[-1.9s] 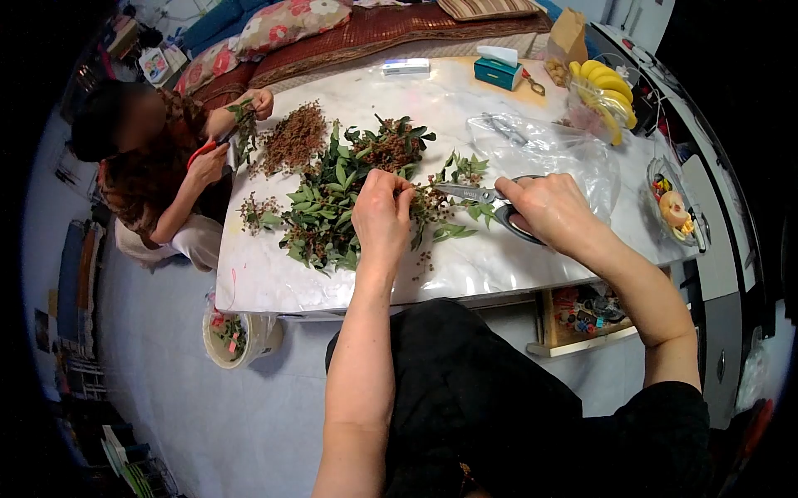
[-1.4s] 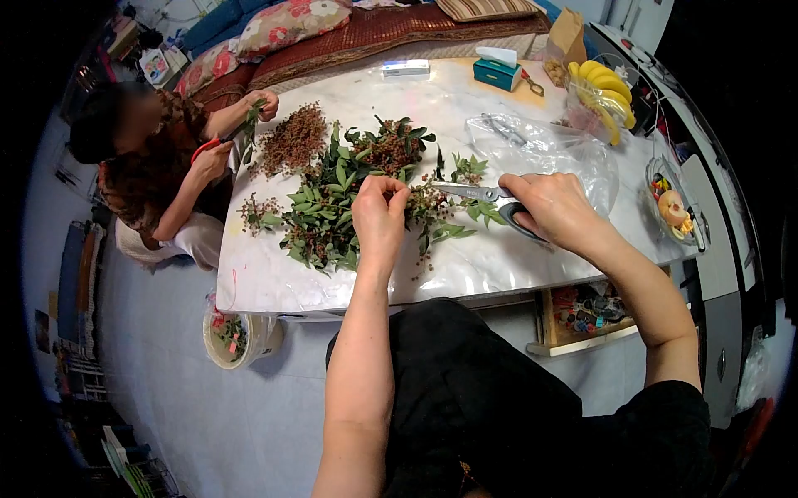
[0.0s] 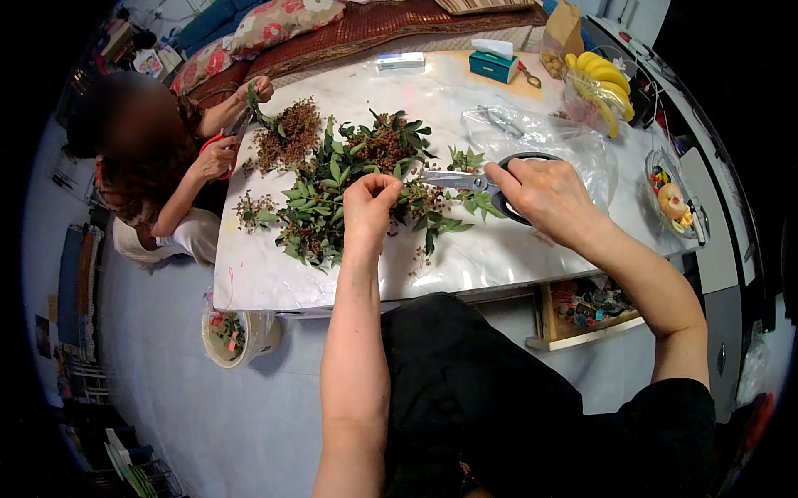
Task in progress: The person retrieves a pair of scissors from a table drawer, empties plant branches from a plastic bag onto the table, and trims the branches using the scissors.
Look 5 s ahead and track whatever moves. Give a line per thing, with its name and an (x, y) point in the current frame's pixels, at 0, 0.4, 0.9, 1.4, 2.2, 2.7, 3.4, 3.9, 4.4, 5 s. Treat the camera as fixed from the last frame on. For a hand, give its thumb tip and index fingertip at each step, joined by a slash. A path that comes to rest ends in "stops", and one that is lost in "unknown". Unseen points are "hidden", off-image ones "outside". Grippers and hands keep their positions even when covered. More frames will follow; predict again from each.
gray-handled scissors: (486, 184) (485, 186) (503, 185) (501, 186) (492, 190) (490, 190) (493, 189) (491, 192) (494, 192) (505, 189)
leafy peppercorn branch: (416, 190) (419, 191) (403, 189) (404, 176) (417, 177) (417, 177) (421, 178) (422, 176) (423, 177) (409, 164)
left hand: (397, 183)/(398, 185) (400, 186)/(399, 186) (382, 180)/(379, 177) (386, 179)/(377, 168) (396, 184)/(389, 173) (398, 185)/(392, 175) (401, 185)/(395, 175) (403, 185)/(397, 177) (409, 187)/(402, 179) (395, 174)/(387, 166)
right hand: (515, 190)/(497, 169) (512, 188)/(499, 172) (528, 192)/(514, 171) (530, 206)/(517, 174) (521, 206)/(503, 176) (520, 206)/(505, 180) (522, 205)/(502, 177) (523, 210)/(502, 176) (522, 208)/(507, 182) (526, 204)/(519, 181)

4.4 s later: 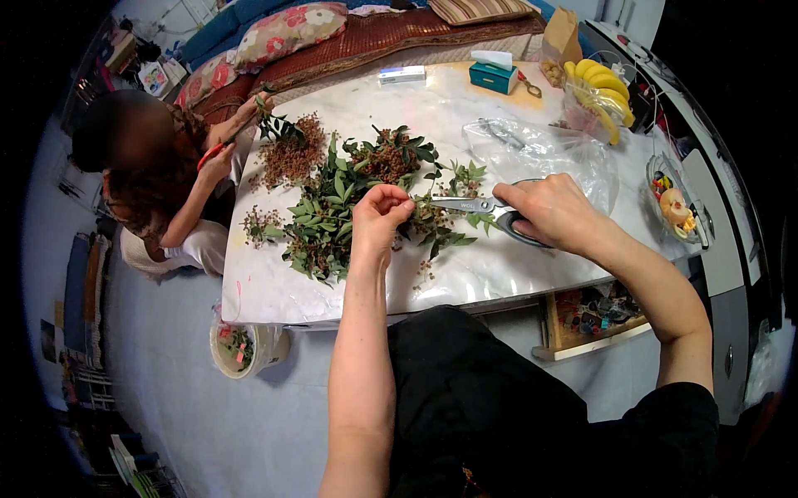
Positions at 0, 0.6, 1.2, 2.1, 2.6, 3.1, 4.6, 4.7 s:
gray-handled scissors: (494, 207) (505, 203) (496, 233) (499, 225) (500, 225) (498, 224) (507, 234) (514, 236)
leafy peppercorn branch: (425, 193) (410, 180) (417, 173) (426, 173) (430, 175) (442, 183) (345, 226) (298, 227)
left hand: (411, 203)/(404, 195) (397, 190)/(389, 183) (398, 192)/(390, 186) (407, 194)/(401, 189) (410, 196)/(404, 190) (412, 198)/(408, 189) (339, 201)/(326, 190) (300, 234)/(284, 219)
right hand: (522, 221)/(506, 196) (526, 217)/(518, 195) (499, 253)/(492, 234) (508, 244)/(497, 227) (507, 242)/(494, 227) (505, 241)/(495, 225) (521, 257)/(521, 225) (526, 259)/(522, 227)

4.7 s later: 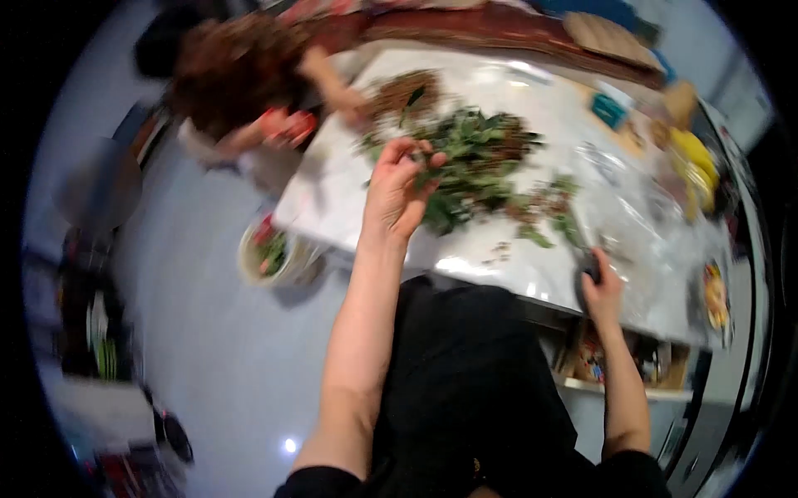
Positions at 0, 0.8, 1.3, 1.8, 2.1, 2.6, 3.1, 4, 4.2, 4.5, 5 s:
gray-handled scissors: (585, 254) (584, 252) (585, 252) (586, 250) (586, 250) (584, 250) (585, 250) (585, 267) (568, 265) (566, 260) (589, 255)
small twig: hidden hidden (516, 198) (498, 187) (375, 181) hidden hidden hidden hidden hidden hidden
leafy branch with dense peppercorn clusters: hidden hidden hidden hidden hidden (501, 193) (528, 199) (538, 183) (536, 179) (536, 166) (552, 174)
left hand: (421, 162)/(409, 143) (287, 213)/(277, 201) (515, 211)/(520, 188) (510, 177)/(510, 168) (364, 178)/(368, 165) (286, 193)/(282, 168) (525, 200)/(533, 191) (523, 165)/(526, 156) (525, 161)/(526, 152) (528, 152)/(527, 143) (525, 149)/(522, 143)
right hand: (586, 278)/(594, 249) (585, 270)/(595, 244) (586, 268)/(597, 245) (586, 268)/(597, 245) (586, 269)/(596, 246) (583, 268)/(596, 245) (585, 268)/(597, 244) (577, 280)/(582, 255) (566, 280)/(560, 259) (566, 271)/(555, 259) (591, 268)/(579, 253)

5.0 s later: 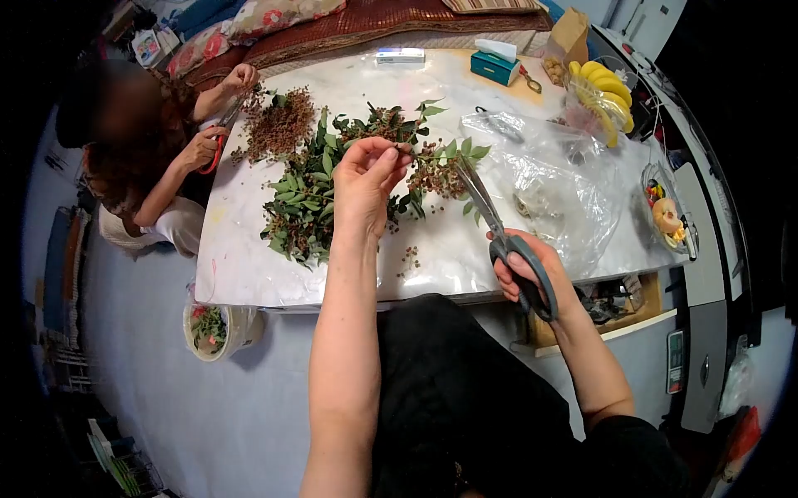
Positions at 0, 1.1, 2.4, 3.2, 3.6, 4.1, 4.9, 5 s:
gray-handled scissors: (501, 239) (507, 216) (511, 223) (507, 222) (506, 220) (515, 219) stops
leafy branch with dense peppercorn clusters: (435, 162) (426, 169) (434, 173) (440, 175) (440, 175) (445, 175) (443, 165) (443, 165)
left hand: (393, 149)/(389, 143) (396, 151)/(393, 147) (411, 160)/(409, 153) (418, 166)/(418, 158) (418, 165)/(418, 159) (426, 170)/(424, 158) (408, 152)/(402, 146) (406, 151)/(400, 146)
right hand: (507, 253)/(491, 239) (517, 233)/(509, 224) (519, 238)/(512, 230) (515, 239)/(509, 233) (512, 238)/(508, 231) (518, 237)/(515, 220) (528, 244)/(518, 220) (530, 244)/(519, 217)

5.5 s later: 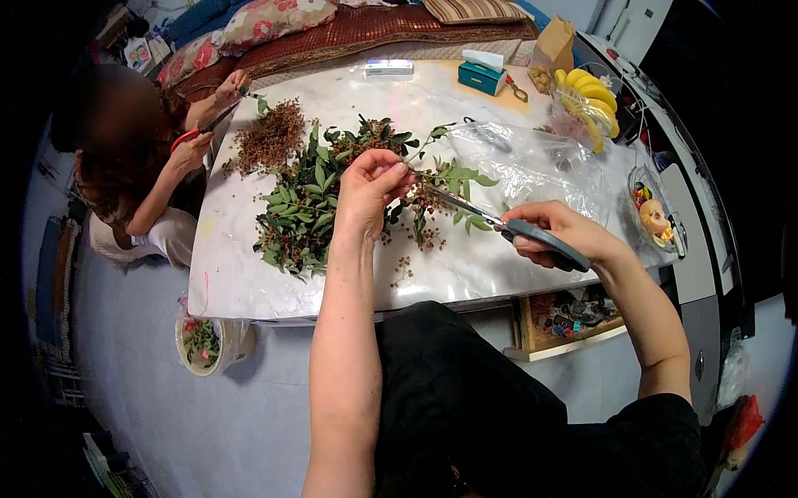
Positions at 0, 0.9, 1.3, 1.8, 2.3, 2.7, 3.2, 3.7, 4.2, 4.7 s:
gray-handled scissors: (505, 227) (514, 222) (505, 220) (506, 221) (503, 223) (504, 224) (521, 225) (523, 219) (517, 219) (515, 221)
left hand: (402, 165)/(397, 158) (403, 163)/(397, 157) (411, 167)/(405, 161) (411, 166)/(406, 158) (415, 167)/(410, 161) (417, 169)/(412, 163) (408, 163)/(403, 158) (410, 166)/(406, 160) (414, 166)/(410, 159) (417, 169)/(413, 162)
right hand: (514, 243)/(502, 233) (523, 240)/(510, 227) (513, 236)/(508, 233) (514, 237)/(507, 233) (510, 236)/(503, 231) (508, 242)/(502, 228) (530, 245)/(519, 227) (531, 236)/(521, 218) (524, 237)/(512, 219) (524, 241)/(514, 223)

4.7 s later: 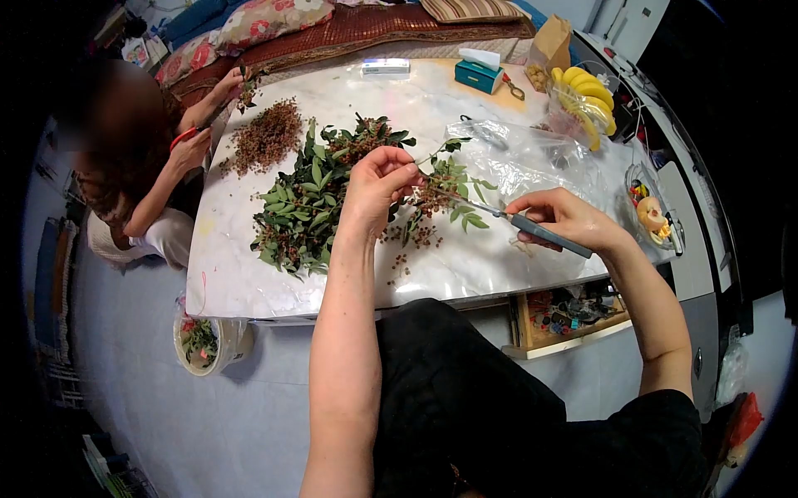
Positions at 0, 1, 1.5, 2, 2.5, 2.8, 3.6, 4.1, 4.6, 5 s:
leafy branch with dense peppercorn clusters: (439, 179) (439, 181) (436, 179) (441, 170) (433, 161) (433, 162) (436, 173) (437, 175) (436, 179) (437, 183)
left hand: (414, 167)/(410, 160) (412, 164)/(408, 158) (410, 160)/(404, 155) (422, 161)/(417, 154) (398, 155)/(395, 148) (394, 155)/(391, 146) (398, 159)/(396, 154) (403, 163)/(400, 155) (411, 167)/(412, 160) (416, 172)/(418, 167)
right hand: (521, 238)/(510, 220) (525, 236)/(510, 219) (522, 242)/(511, 223) (535, 243)/(524, 218) (530, 242)/(514, 226) (527, 241)/(511, 224) (528, 236)/(516, 208) (523, 249)/(510, 226) (538, 239)/(522, 206) (537, 234)/(520, 202)

